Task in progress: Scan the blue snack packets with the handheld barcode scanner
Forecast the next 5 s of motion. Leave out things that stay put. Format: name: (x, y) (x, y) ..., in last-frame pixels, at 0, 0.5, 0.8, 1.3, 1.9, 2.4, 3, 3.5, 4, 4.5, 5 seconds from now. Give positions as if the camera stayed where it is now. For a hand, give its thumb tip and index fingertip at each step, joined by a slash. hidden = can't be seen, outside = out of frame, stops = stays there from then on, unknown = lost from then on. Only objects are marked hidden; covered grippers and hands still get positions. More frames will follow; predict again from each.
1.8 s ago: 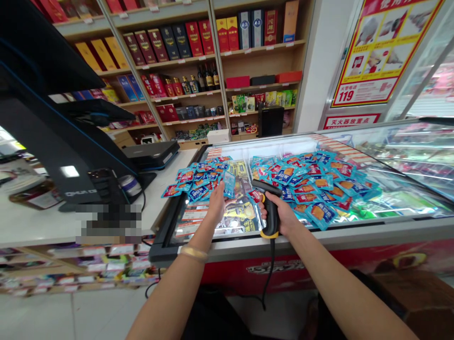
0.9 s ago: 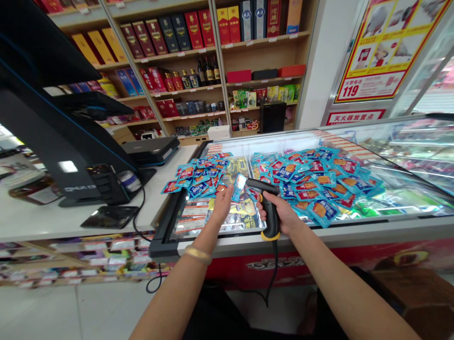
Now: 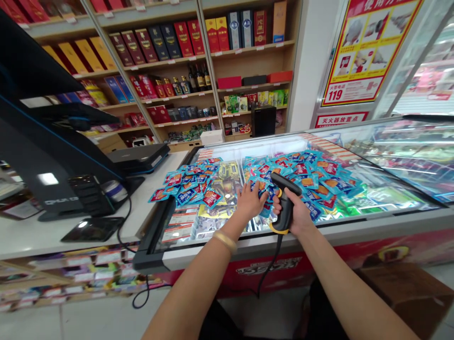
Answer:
black and yellow handheld barcode scanner: (284, 200) (275, 202) (251, 205) (250, 208) (250, 209) (249, 213) (249, 213) (281, 201) (290, 200) (253, 205) (249, 208)
blue snack packet: (211, 198) (212, 198) (212, 198) (213, 199) (208, 195) (210, 197) (213, 196) (245, 180) (261, 185) hidden hidden
left hand: (267, 191)/(259, 182) (223, 199)/(217, 184) (219, 202)/(218, 197) (222, 206)/(222, 196) (209, 197)/(206, 195) (214, 200)/(210, 198) (216, 201)/(213, 198) (245, 187)/(252, 177) (262, 193)/(258, 178) (176, 185)/(161, 178) (188, 184)/(184, 177)
right hand: (282, 188)/(278, 193) (272, 190)/(269, 195) (247, 193)/(245, 199) (244, 195)/(243, 201) (243, 196)/(241, 203) (239, 200)/(238, 207) (239, 200)/(238, 207) (278, 188)/(275, 193) (288, 186)/(284, 191) (250, 192)/(247, 198) (244, 195)/(242, 200)

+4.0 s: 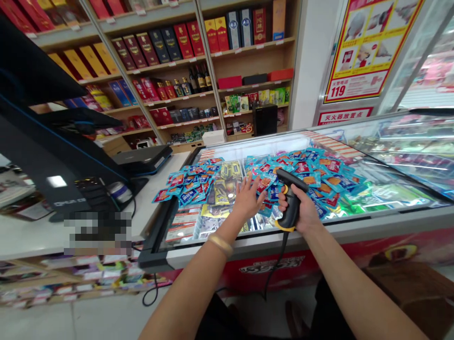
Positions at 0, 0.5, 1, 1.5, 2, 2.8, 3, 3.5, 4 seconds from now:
black and yellow handheld barcode scanner: (291, 198) (254, 204) (250, 207) (249, 209) (250, 211) (239, 214) (238, 215) (238, 220) (243, 216)
blue snack packet: hidden hidden hidden hidden (195, 203) (196, 204) (192, 212) (207, 201) (208, 199)
blue snack packet with red label: (162, 195) (161, 196) (160, 197) (165, 212) hidden hidden hidden (175, 220) (175, 220)
left hand: (263, 192)/(259, 177) (178, 185)/(163, 179) (190, 184)/(186, 177) (198, 206)/(197, 193) (189, 214)/(183, 200) (200, 207)/(198, 198) (182, 204)/(187, 203) (200, 206)/(207, 215) (203, 206)/(210, 201)
right hand: (289, 185)/(285, 190) (250, 191)/(248, 197) (245, 194)/(243, 200) (244, 197)/(242, 203) (243, 198)/(241, 205) (232, 201)/(230, 208) (230, 203)/(228, 210) (227, 208)/(227, 214) (237, 203)/(235, 209)

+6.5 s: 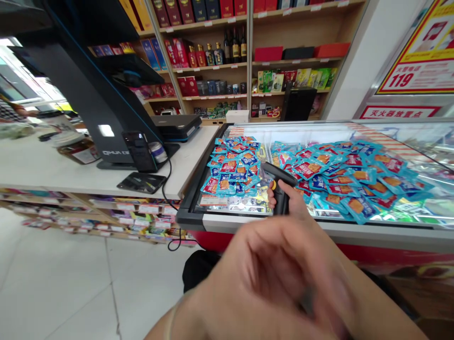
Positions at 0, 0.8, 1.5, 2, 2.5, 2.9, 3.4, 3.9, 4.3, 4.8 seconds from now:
black and yellow handheld barcode scanner: (279, 187) (275, 194) (276, 196) (275, 196) (319, 190) (346, 189) (344, 179) (317, 189) (289, 195) (289, 196)
blue snack packet: hidden hidden (247, 173) (248, 174) (285, 162) (306, 166) hidden hidden hidden hidden
right hand: (277, 181)/(273, 186) (271, 180)/(269, 187) (271, 181)/(268, 188) (269, 182)/(267, 188) (319, 177)/(313, 182) (347, 175)/(339, 180) (346, 165)/(339, 172) (316, 175)/(310, 181) (283, 180)/(280, 186) (284, 181)/(281, 187)

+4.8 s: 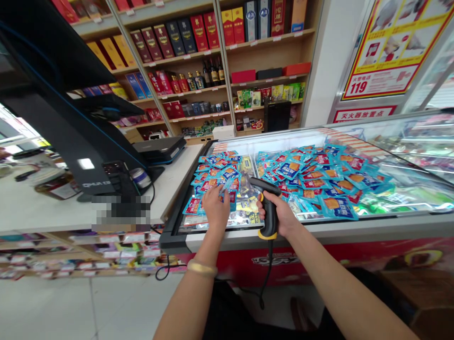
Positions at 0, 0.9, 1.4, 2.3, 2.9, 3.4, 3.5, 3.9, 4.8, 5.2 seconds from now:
black and yellow handheld barcode scanner: (268, 206) (266, 211) (266, 209) (305, 185) (317, 181) (279, 193) (275, 196) (275, 198) (274, 199) (286, 196)
blue snack packet: (224, 192) (234, 190) (236, 190) (274, 164) hidden hidden hidden hidden hidden hidden
blue snack packet: hidden hidden hidden hidden hidden hidden hidden (230, 176) (247, 181) (260, 172)
left hand: (225, 191)/(224, 187) (233, 195)/(228, 188) (234, 195)/(231, 189) (272, 172)/(279, 163) (291, 172)/(293, 157) (240, 177)/(230, 165) (238, 178)/(229, 168) (231, 175)/(234, 176) (248, 187)/(250, 191) (254, 182)/(258, 177)
right hand: (261, 192)/(260, 198) (256, 199)/(254, 204) (257, 195)/(256, 202) (302, 172)/(299, 178) (315, 167)/(311, 173) (275, 180)/(274, 186) (270, 183)/(269, 189) (269, 185)/(268, 192) (268, 186)/(267, 193) (282, 182)/(280, 189)

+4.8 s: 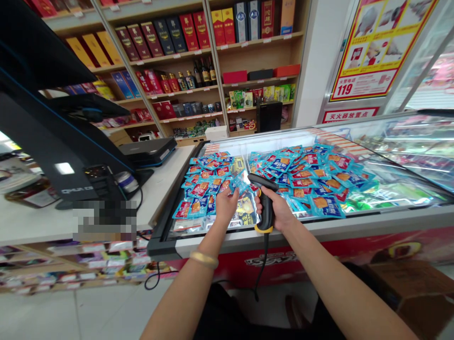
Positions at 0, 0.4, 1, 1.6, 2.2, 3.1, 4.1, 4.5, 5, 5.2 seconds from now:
black and yellow handheld barcode scanner: (265, 200) (277, 197) (319, 184) (272, 194) (246, 209) (246, 210) (245, 213) (271, 200) (335, 184) (336, 184)
blue snack packet: (239, 182) (251, 173) hidden hidden hidden hidden hidden hidden hidden hidden
blue snack packet: hidden hidden hidden hidden hidden (204, 185) (218, 192) (226, 179) (294, 161) hidden
left hand: (239, 189)/(241, 193) (246, 183)/(250, 178) (295, 177)/(289, 161) (226, 183)/(219, 170) (206, 193)/(199, 187) (203, 192)/(204, 184) (215, 195)/(216, 189) (225, 188)/(227, 173) (302, 172)/(300, 157) (310, 175)/(299, 158)
right hand: (259, 187)/(258, 194) (273, 183)/(271, 190) (319, 170)/(313, 177) (268, 181)/(266, 187) (240, 194)/(239, 201) (240, 195)/(238, 202) (237, 199)/(236, 206) (266, 187)/(263, 192) (336, 170)/(328, 175) (337, 171)/(330, 177)

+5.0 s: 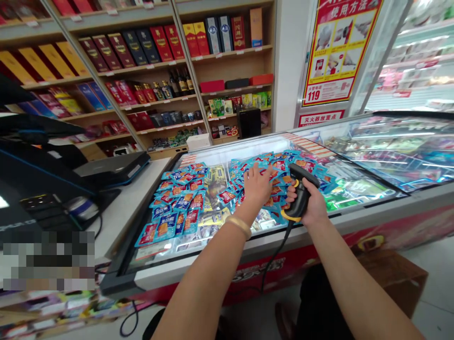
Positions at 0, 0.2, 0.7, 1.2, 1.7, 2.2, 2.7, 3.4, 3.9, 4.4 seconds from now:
black and yellow handheld barcode scanner: (300, 192) (302, 192) (267, 202) (227, 223) (227, 226) (222, 236) (221, 239) (248, 215) (301, 192) (296, 188)
blue snack packet with red label: (147, 234) (147, 234) (147, 234) (157, 224) (168, 213) (179, 214) (181, 212) (208, 190) hidden hidden
left hand: (274, 180)/(271, 166) (281, 183)/(270, 167) (200, 200)/(192, 187) (193, 224)/(179, 210) (165, 216)/(178, 207) (173, 215)/(184, 213) (175, 214)/(184, 213) (210, 201)/(211, 185) (280, 189)/(271, 170) (275, 182)/(266, 162)
right hand: (299, 179)/(294, 184) (301, 179)/(297, 184) (265, 188)/(262, 194) (219, 210)/(219, 216) (218, 212)/(218, 218) (208, 223)/(210, 230) (205, 227)/(208, 235) (241, 202)/(239, 208) (298, 178)/(294, 185) (294, 175)/(291, 180)

